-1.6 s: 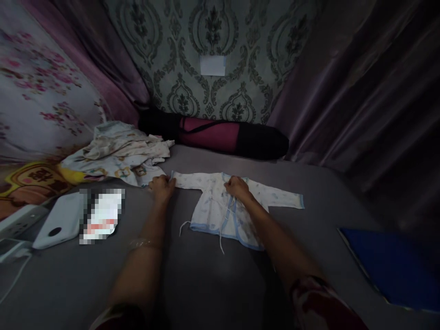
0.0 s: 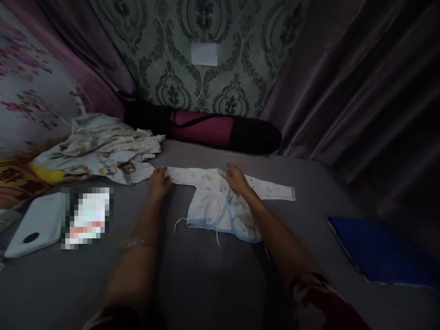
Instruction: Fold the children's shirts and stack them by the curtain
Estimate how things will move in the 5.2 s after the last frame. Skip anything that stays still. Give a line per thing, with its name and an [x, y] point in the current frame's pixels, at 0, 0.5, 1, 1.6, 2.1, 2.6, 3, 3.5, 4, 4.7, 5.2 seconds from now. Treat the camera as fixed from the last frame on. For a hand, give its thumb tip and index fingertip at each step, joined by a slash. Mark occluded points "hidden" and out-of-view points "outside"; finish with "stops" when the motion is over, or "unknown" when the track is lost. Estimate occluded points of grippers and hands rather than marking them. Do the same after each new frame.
left hand: [168, 177]/[167, 168] [167, 178]/[165, 170] [172, 178]/[172, 174] [224, 222]/[221, 216] [215, 222]/[219, 218] [228, 222]/[230, 221] [219, 221]/[224, 219] [204, 215]/[204, 212] [191, 213]/[195, 205] [194, 213]/[196, 206] [190, 218]/[193, 207]
right hand: [229, 171]/[226, 166] [238, 181]/[238, 175] [233, 214]/[234, 212] [234, 221]/[232, 216] [236, 206]/[233, 209] unknown

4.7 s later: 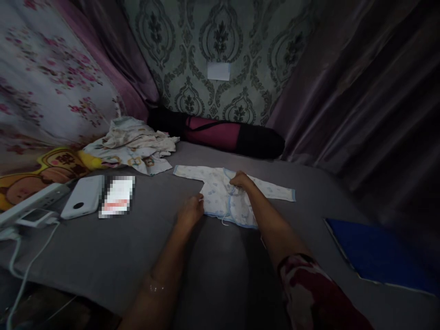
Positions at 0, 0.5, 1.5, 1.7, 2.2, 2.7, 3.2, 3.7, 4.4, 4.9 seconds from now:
left hand: [201, 202]/[204, 198] [198, 205]/[200, 198] [230, 203]/[227, 205] [232, 205]/[226, 207] [226, 207]/[224, 206] [236, 214]/[236, 204] [234, 216]/[235, 205] [233, 217]/[231, 204] [204, 196]/[204, 190] [215, 200]/[214, 197]
right hand: [234, 186]/[234, 182] [237, 178]/[235, 175] [240, 183]/[234, 181] [240, 185]/[233, 181] [240, 182]/[237, 177] [241, 199]/[242, 189] [244, 188]/[246, 182] [237, 181]/[238, 175] [242, 206]/[244, 195] [235, 212]/[237, 201]

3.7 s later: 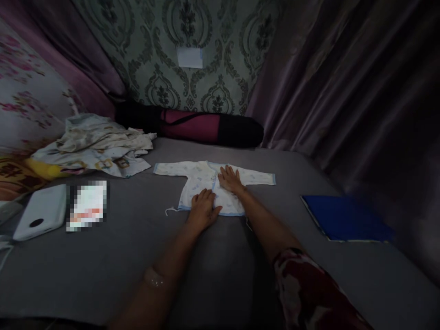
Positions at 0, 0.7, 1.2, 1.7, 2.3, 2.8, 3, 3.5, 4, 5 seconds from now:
left hand: [219, 206]/[217, 195] [188, 190]/[188, 185] [200, 193]/[199, 191] [212, 193]/[208, 194] [216, 192]/[212, 193] [212, 194]/[212, 189] [211, 194]/[212, 191] [253, 216]/[249, 213] [248, 213]/[246, 213] [213, 195]/[208, 196]
right hand: [221, 172]/[222, 166] [228, 195]/[229, 185] [221, 202]/[223, 192] [246, 184]/[239, 183] [238, 215]/[229, 213] [247, 213]/[239, 208] [247, 216]/[239, 213] [251, 186]/[244, 185] [248, 185]/[245, 185] [222, 187]/[224, 178]

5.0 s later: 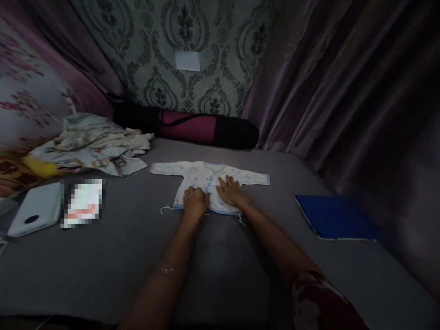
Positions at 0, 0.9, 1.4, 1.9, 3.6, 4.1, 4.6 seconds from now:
left hand: [208, 193]/[202, 195] [181, 192]/[177, 194] [178, 193]/[176, 196] [181, 185]/[180, 189] [179, 184]/[179, 187] [185, 181]/[185, 182] [203, 188]/[207, 184]
right hand: [217, 186]/[219, 178] [201, 186]/[208, 177] [183, 194]/[186, 182] [196, 159]/[194, 162] [198, 161]/[201, 156] [211, 175]/[219, 169] [209, 195]/[214, 184]

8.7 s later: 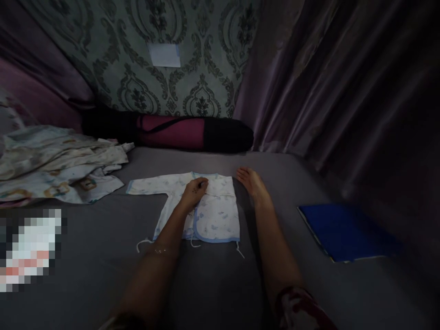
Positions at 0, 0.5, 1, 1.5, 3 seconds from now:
left hand: [207, 182]/[210, 180] [204, 182]/[208, 174] [202, 183]/[207, 178] [200, 188]/[202, 182] [185, 180]/[187, 173]
right hand: [245, 169]/[239, 166] [229, 178]/[224, 173] [213, 187]/[217, 178] [218, 184]/[228, 177] [207, 190]/[206, 181]

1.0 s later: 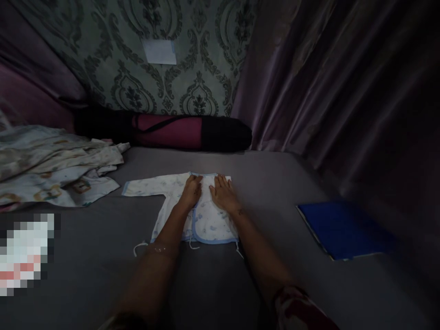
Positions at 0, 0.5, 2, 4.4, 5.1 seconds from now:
left hand: [200, 183]/[205, 178] [198, 188]/[200, 182] [183, 180]/[185, 173] [139, 164]/[140, 160] [161, 159]/[162, 158]
right hand: [211, 187]/[216, 177] [216, 184]/[227, 177] [205, 190]/[205, 181] [166, 182]/[177, 172] [200, 173]/[186, 180]

